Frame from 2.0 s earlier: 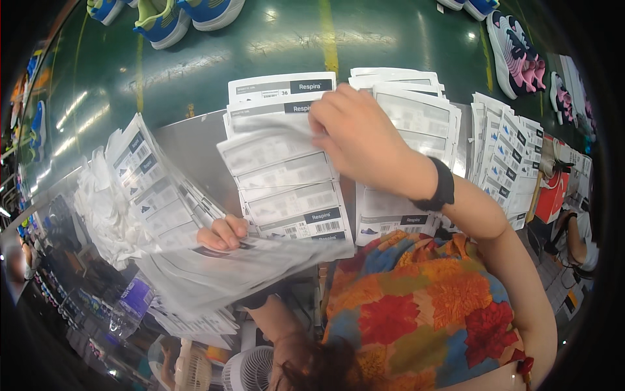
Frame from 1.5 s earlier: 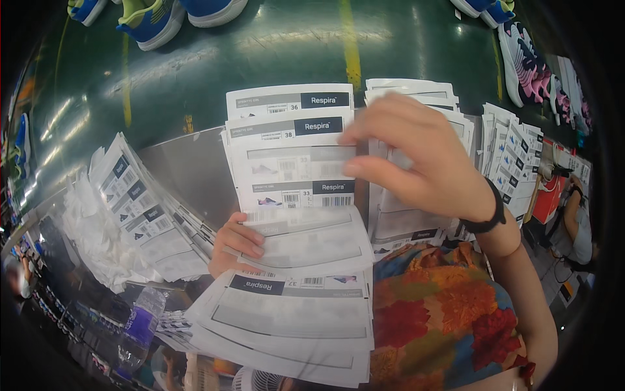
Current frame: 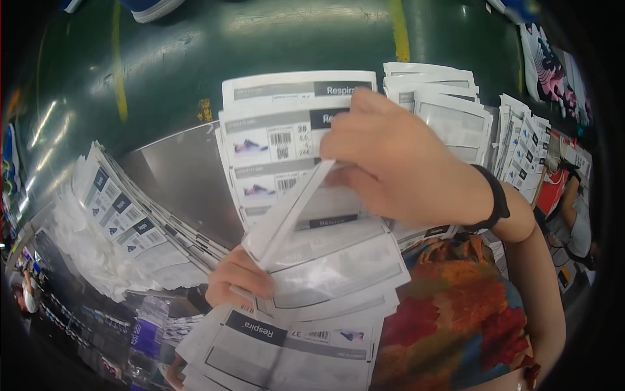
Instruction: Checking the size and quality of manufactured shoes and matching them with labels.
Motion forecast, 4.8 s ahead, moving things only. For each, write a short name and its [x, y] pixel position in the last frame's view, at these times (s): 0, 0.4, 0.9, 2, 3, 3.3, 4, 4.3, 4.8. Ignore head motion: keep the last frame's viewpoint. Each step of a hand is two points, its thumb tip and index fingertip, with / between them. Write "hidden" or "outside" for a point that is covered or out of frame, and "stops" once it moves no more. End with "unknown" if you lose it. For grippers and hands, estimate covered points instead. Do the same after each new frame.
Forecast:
bundle of white label sheets: [303, 323] [303, 319] [268, 155] [218, 129] stops
label sheet with pink shoe picture: [303, 205] [296, 174] hidden [564, 226] [547, 85] [444, 45] [538, 233] [486, 214] hidden
pink shoe label sticker: [327, 223] [297, 202] [509, 10] hidden hidden hidden hidden hidden hidden
blue right sneaker: [154, 8] [154, 8] [154, 8] [154, 8] [154, 8] [154, 8] outside outside hidden
left hand: [252, 308]/[250, 303] [253, 312]/[253, 308] [245, 208]/[218, 176] [541, 217]/[546, 207] [537, 131]/[529, 88] [468, 64]/outside unknown
right hand: [342, 185]/[341, 166] [331, 123]/[321, 101] unknown

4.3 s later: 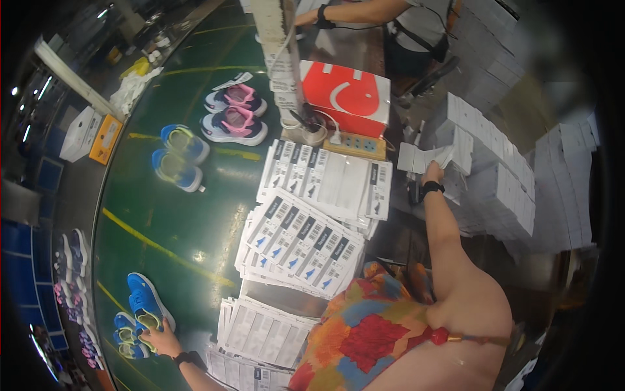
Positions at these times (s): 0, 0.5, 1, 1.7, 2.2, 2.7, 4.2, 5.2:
blue left sneaker: [177, 170] [171, 169] [193, 274] [250, 337] [247, 345] [254, 334] [190, 257] [190, 257]
blue right sneaker: [185, 144] [183, 142] [199, 230] [257, 309] [261, 313] [259, 306] [217, 209] [217, 209]
blue left sneaker: [140, 311] [152, 322] stops
stack of blue shoe label sheets: [303, 244] [303, 244] [303, 244] [303, 244] [303, 244] [303, 244] [310, 259] [318, 266]
left hand: [164, 322]/[149, 321] [207, 161]/[185, 145] [176, 268]/[184, 273] [247, 339]/[228, 336] [207, 325]/[213, 326] [269, 352]/[243, 331] [276, 263]/[249, 255] [283, 302]/[276, 287]
right hand: [432, 160]/[436, 157] [448, 160]/[456, 158] [306, 218]/[290, 181] [241, 312]/[228, 307] [213, 305]/[221, 303] [286, 299]/[257, 309] [297, 237]/[276, 222] [293, 237]/[282, 240]

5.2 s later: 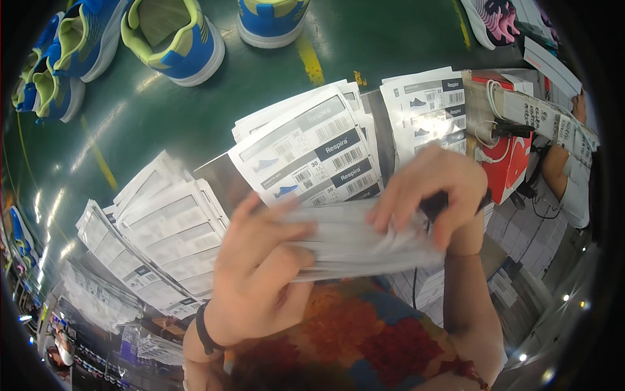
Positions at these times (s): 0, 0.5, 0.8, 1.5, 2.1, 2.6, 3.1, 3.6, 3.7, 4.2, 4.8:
stack of blue shoe label sheets: [352, 235] [346, 218] [347, 200] [332, 202] [337, 221] [333, 223] [334, 221] [348, 235] [347, 234] [350, 233] [338, 190]
label sheet with blue shoe pictures: hidden hidden hidden hidden hidden hidden hidden [294, 170] [294, 170] [301, 175] [554, 158]
blue shoe label sticker: hidden hidden hidden hidden hidden hidden hidden [291, 155] [291, 155] [298, 163] [312, 144]
left hand: [294, 269]/[314, 252] [292, 252]/[294, 235] [295, 224]/[284, 206] [280, 241]/[273, 232] [300, 292]/[303, 292] [300, 274]/[302, 268] [299, 280]/[305, 283] [312, 294]/[322, 301] [317, 290]/[323, 295] [304, 279]/[327, 256] [292, 153]/[273, 117]
right hand: [408, 215]/[393, 199] [356, 140]/[350, 99] [357, 153]/[345, 120] [387, 177]/[386, 145] [378, 138]/[345, 137] [395, 184]/[391, 173] [402, 187]/[391, 174] [390, 191]/[373, 164] [374, 204]/[355, 163] [339, 158]/[331, 113] unknown

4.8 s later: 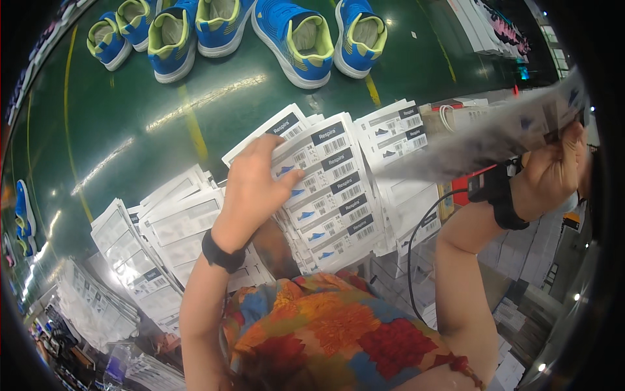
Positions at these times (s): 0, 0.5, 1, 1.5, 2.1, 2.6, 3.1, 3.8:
blue left sneaker: [173, 44] [173, 44] [173, 44] [173, 44] [173, 44] [173, 44] outside [203, 258]
blue right sneaker: [223, 24] [223, 24] [223, 24] [223, 24] [223, 24] [223, 24] outside [241, 215]
blue left sneaker: [108, 41] [108, 41] [108, 41] [108, 41] [124, 17] [45, 139] [38, 161] [38, 161]
blue right sneaker: [137, 22] [137, 22] [137, 22] [137, 22] outside [64, 125] [52, 142] [52, 142]
stack of blue shoe label sheets: [327, 195] [311, 200] stops
label sheet with blue shoe pictures: [488, 137] [332, 199] [320, 206] [313, 199] [321, 206] stops
blue shoe label sticker: [308, 164] [316, 153] [307, 163] [459, 107] [428, 40] [404, 31] [432, 22] [432, 22]
blue shoe label sticker: hidden [327, 175] [315, 184] stops
left hand: [293, 171]/[280, 145] [305, 213]/[295, 160] [308, 223]/[301, 201] [305, 219]/[300, 196] [196, 18]/[170, 10] [75, 157]/[59, 144] [222, 46]/[210, 13] [225, 294]/[200, 269]
right hand: [572, 125]/[570, 103] [339, 151]/[348, 126] [342, 152]/[344, 140] [478, 112]/[490, 92] [450, 46]/[458, 53] [406, 28]/[405, 27] [241, 62]/[236, 23] [277, 304]/[269, 286]

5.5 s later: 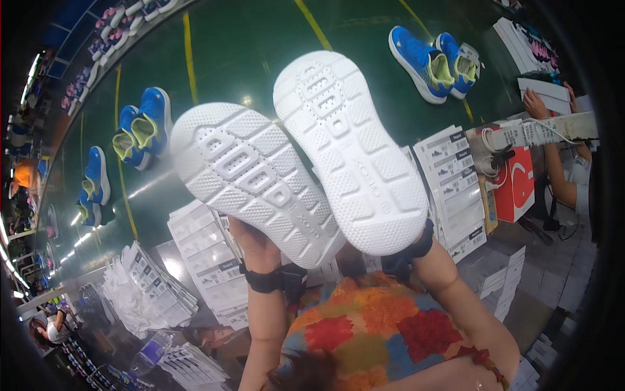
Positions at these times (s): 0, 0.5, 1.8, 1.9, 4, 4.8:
bundle of white label sheets: [207, 256] [207, 256] [164, 292] [153, 292] [208, 287] [208, 287]
blue left sneaker: [256, 181] [278, 105] [329, 83] stops
blue right sneaker: [350, 152] [313, 73] [359, 52] stops
blue shoe label sticker: [385, 193] [385, 193] [385, 193] [385, 193] [394, 199] [433, 59]
left hand: [220, 210]/[243, 173] [281, 131]/[255, 104] [184, 305]/[166, 289] [179, 314]/[158, 299] [360, 220]/[359, 180] [348, 202]/[344, 155]
right hand: [395, 161]/[361, 146] [317, 119]/[334, 79] [288, 282]/[271, 238] [278, 292]/[255, 239] [415, 180]/[418, 172] [418, 50]/[434, 44]

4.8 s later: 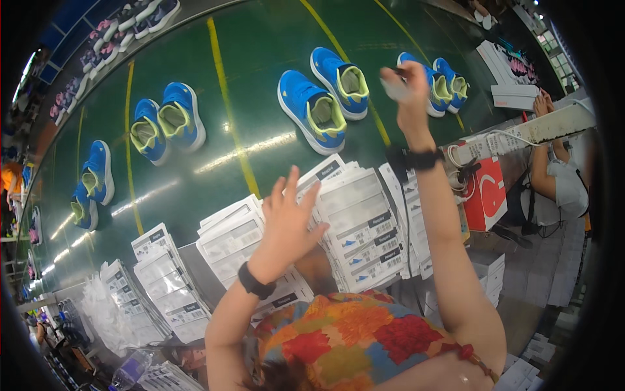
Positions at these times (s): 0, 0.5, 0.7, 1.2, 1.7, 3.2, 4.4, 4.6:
blue left sneaker: [148, 132] [154, 139] [176, 179] [240, 269] [237, 279] [218, 259] [262, 137] [262, 137]
blue right sneaker: [182, 116] [186, 125] [230, 178] [283, 258] [293, 273] [292, 224] [324, 126] [324, 126]
blue shoe label sticker: [394, 89] [396, 66] stops
left hand: [318, 225]/[314, 181] [190, 147]/[175, 142] [235, 249]/[213, 221] [241, 288]/[233, 287] [251, 303]/[234, 283] [200, 255]/[186, 226] [337, 270]/[356, 232] [322, 272]/[345, 235]
right hand: [384, 80]/[399, 73] [353, 166]/[368, 122] [324, 279]/[320, 209] [284, 277]/[279, 267] [244, 234]/[251, 236] [322, 247]/[322, 188] [399, 266]/[398, 262] [412, 296]/[413, 297]

